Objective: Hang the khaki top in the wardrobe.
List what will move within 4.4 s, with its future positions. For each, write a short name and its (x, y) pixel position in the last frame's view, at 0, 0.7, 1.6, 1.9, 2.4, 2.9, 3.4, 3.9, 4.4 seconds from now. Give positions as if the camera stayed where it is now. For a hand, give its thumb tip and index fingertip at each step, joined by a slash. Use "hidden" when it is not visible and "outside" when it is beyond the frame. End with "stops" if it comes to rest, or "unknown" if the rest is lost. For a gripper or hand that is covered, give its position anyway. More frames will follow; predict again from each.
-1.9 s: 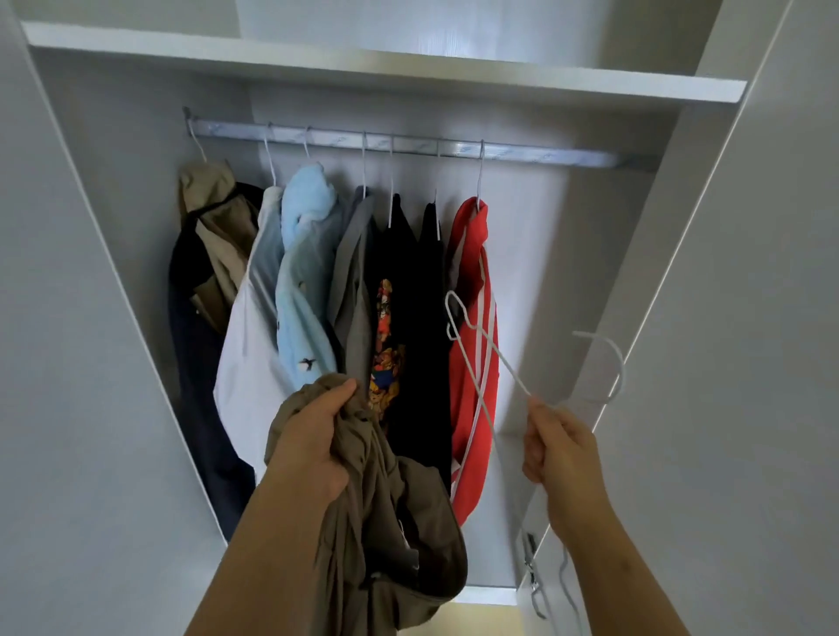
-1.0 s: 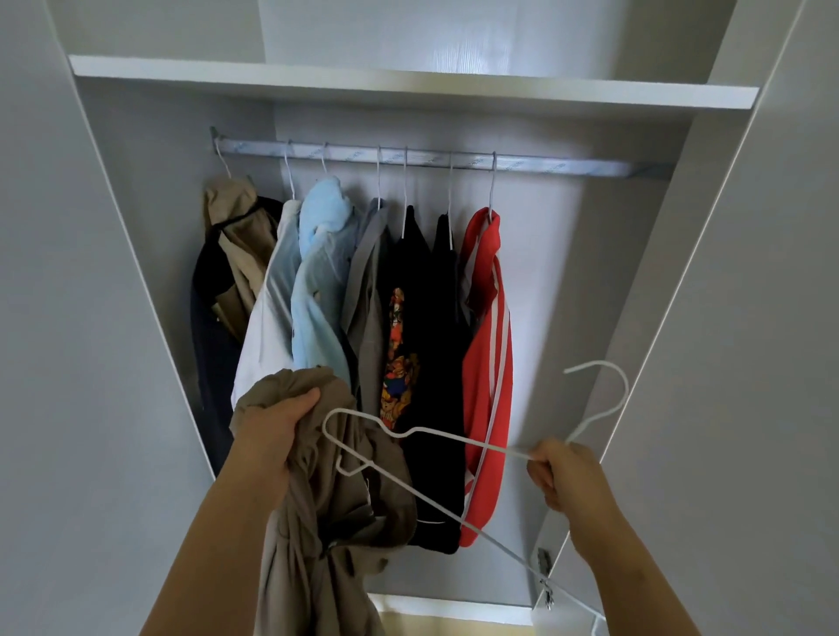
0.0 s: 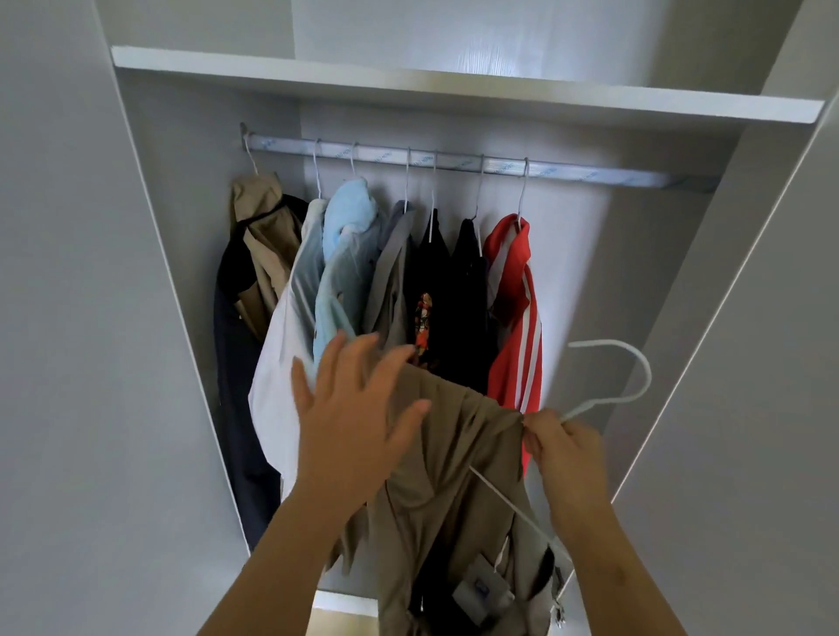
khaki top: (439, 505) (386, 517) (301, 495) (311, 498) (355, 500) (349, 469) (370, 489) (397, 519) (414, 524)
white wire hanger: (531, 439) (463, 375) (337, 315) (318, 350) (379, 384) (359, 314) (397, 341) (452, 381) (466, 394)
left hand: (419, 395)/(401, 358) (393, 368)/(386, 367) (257, 337)/(259, 327) (226, 374)/(234, 367) (309, 377)/(320, 372) (279, 335)/(289, 326) (320, 355)/(328, 360) (315, 366)/(302, 366) (330, 385)/(309, 403)
right hand: (530, 415)/(543, 446) (566, 434)/(557, 445) (448, 464)/(450, 464) (498, 413)/(480, 414) (486, 357)/(469, 351) (455, 401)/(451, 401) (457, 346)/(453, 371) (482, 380)/(478, 420) (502, 397)/(494, 419)

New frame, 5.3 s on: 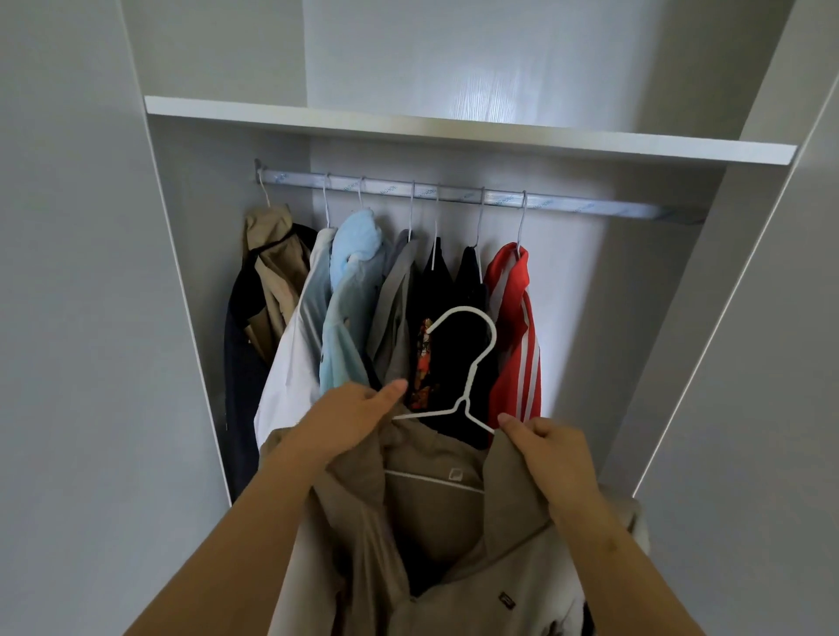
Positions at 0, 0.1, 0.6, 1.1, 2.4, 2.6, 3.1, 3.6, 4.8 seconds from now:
khaki top: (439, 544) (440, 542) (448, 553) (430, 538) outside (665, 604) (591, 418) (579, 348) (555, 379)
white wire hanger: (459, 417) (457, 417) (471, 407) (463, 392) (730, 492) (722, 440) (619, 292) (580, 222) (566, 250)
left hand: (403, 377)/(389, 425) (406, 375)/(405, 403) (439, 405)/(433, 423) (430, 380)/(416, 398) (634, 483)/(635, 460) (615, 437)/(623, 427) (545, 292)/(550, 290) (535, 270)/(536, 260) (534, 331)/(529, 305)
right hand: (501, 410)/(500, 446) (499, 411)/(506, 449) (521, 394)/(518, 430) (547, 381)/(549, 413) (721, 537)/(707, 539) (709, 472)/(691, 474) (621, 320)/(606, 321) (579, 243)/(576, 248) (559, 333)/(562, 321)

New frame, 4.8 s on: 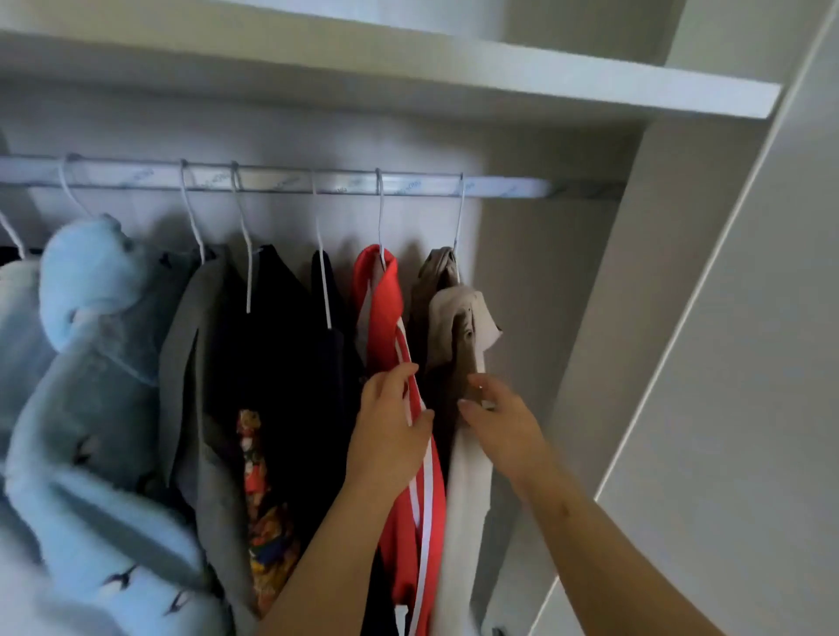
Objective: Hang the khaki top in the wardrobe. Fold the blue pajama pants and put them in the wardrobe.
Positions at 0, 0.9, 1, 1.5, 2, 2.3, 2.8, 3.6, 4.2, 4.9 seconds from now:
left hand: (428, 401)/(413, 356) outside outside unknown
right hand: (463, 394)/(463, 368) outside outside unknown

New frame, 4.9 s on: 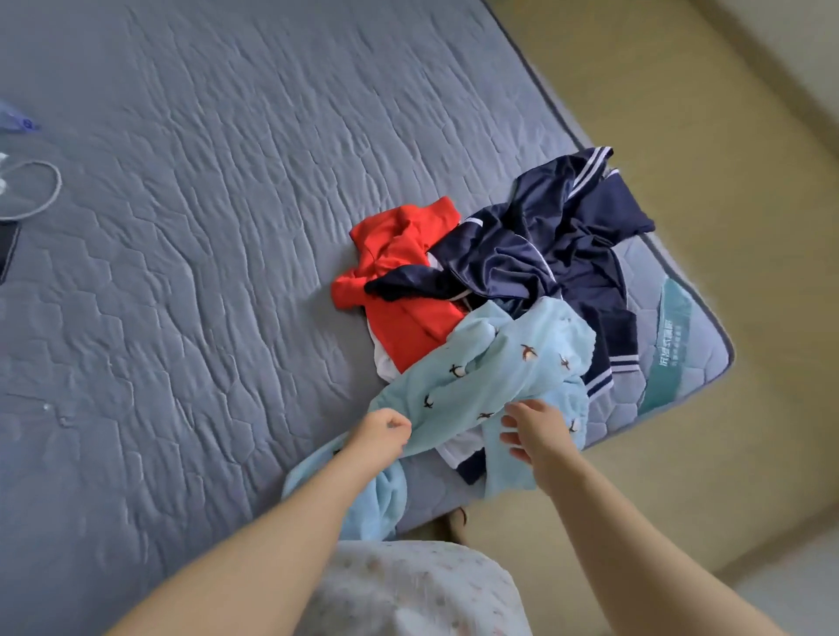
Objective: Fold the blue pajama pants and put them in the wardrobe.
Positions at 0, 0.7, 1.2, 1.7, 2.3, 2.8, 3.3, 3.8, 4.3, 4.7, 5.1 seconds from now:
light blue pajama pants: (472, 387) (468, 389) (322, 438) (244, 447) (72, 364) (113, 314) (134, 387) (109, 411) (124, 385) (117, 372) outside
left hand: (400, 427)/(412, 431) (402, 383)/(409, 384) (174, 392)/(212, 408) outside unknown
right hand: (509, 406)/(501, 406) (494, 366)/(491, 344) (196, 473)/(150, 436) (49, 455)/outside outside/(42, 351) outside outside outside outside outside unknown

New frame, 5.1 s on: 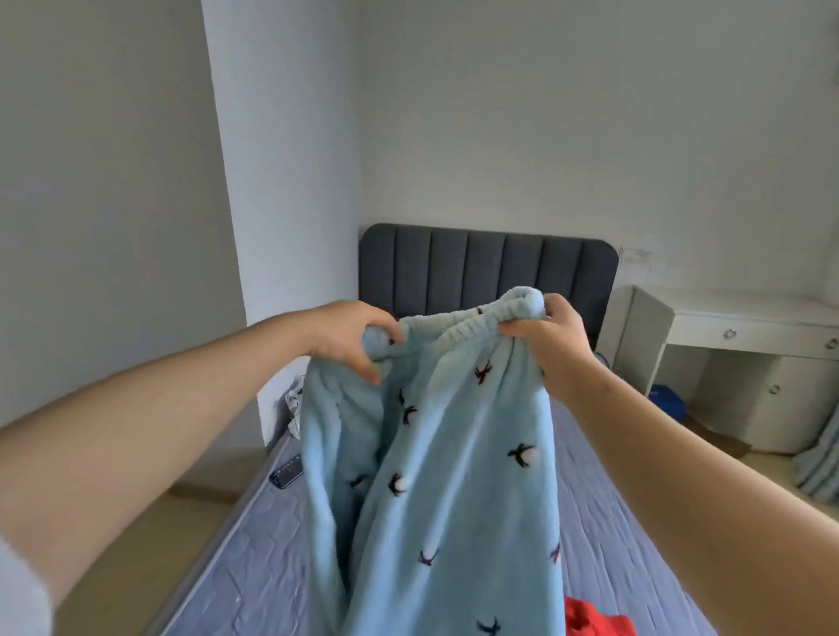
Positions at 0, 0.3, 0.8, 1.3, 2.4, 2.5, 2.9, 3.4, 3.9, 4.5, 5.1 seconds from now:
light blue pajama pants: (439, 472) (427, 386) (384, 321) (361, 330) (393, 397) (386, 400) (386, 391) (397, 410) (393, 408) (350, 385) (383, 343)
left hand: (384, 377)/(405, 345) (336, 264)/(321, 242) (238, 126)/(222, 122) (195, 157)/(239, 158) (327, 287)/(328, 275) (314, 303)/(305, 299) (303, 267)/(293, 275) (386, 276)/(373, 287) (449, 312)/(420, 257) (325, 244)/(341, 211) (284, 166)/(293, 135)
right hand: (501, 326)/(514, 304) (538, 242)/(528, 220) (539, 172)/(515, 182) (491, 156)/(493, 180) (459, 268)/(474, 267) (447, 315)/(448, 278) (467, 283)/(487, 291) (426, 310)/(415, 319) (428, 297)/(403, 295) (400, 303)/(410, 271) (397, 194)/(411, 159)

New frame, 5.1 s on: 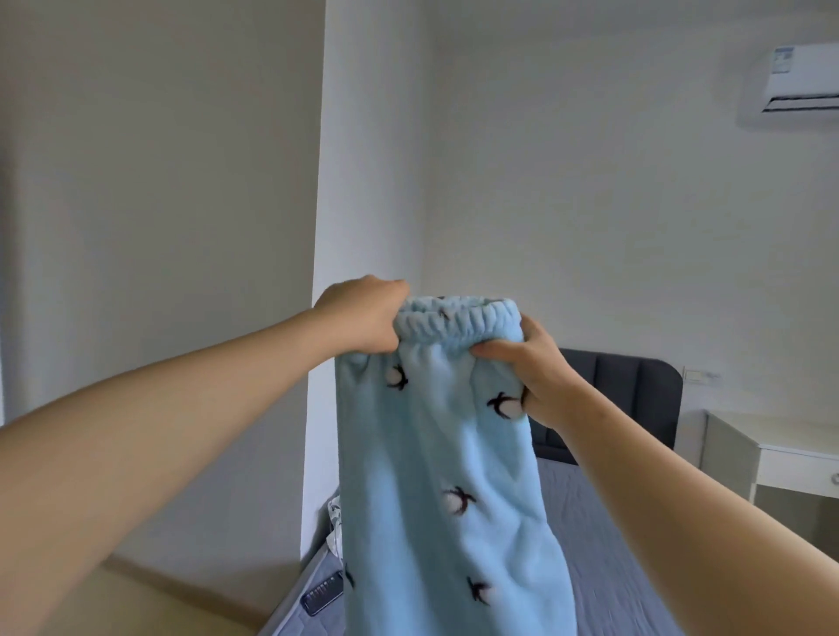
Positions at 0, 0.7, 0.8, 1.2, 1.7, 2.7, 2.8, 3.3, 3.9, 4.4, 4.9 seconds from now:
light blue pajama pants: (448, 479) (479, 429) (470, 452) (433, 466) (438, 412) outside outside outside outside outside outside
left hand: (382, 328)/(390, 305) (415, 254)/(447, 277) (418, 292)/(442, 316) (389, 336)/(397, 339) (375, 291)/(370, 285) outside outside outside outside outside outside
right hand: (467, 352)/(477, 322) (555, 269)/(550, 275) (536, 309)/(520, 318) (487, 346)/(495, 345) (502, 297)/(507, 280) outside outside outside outside outside outside

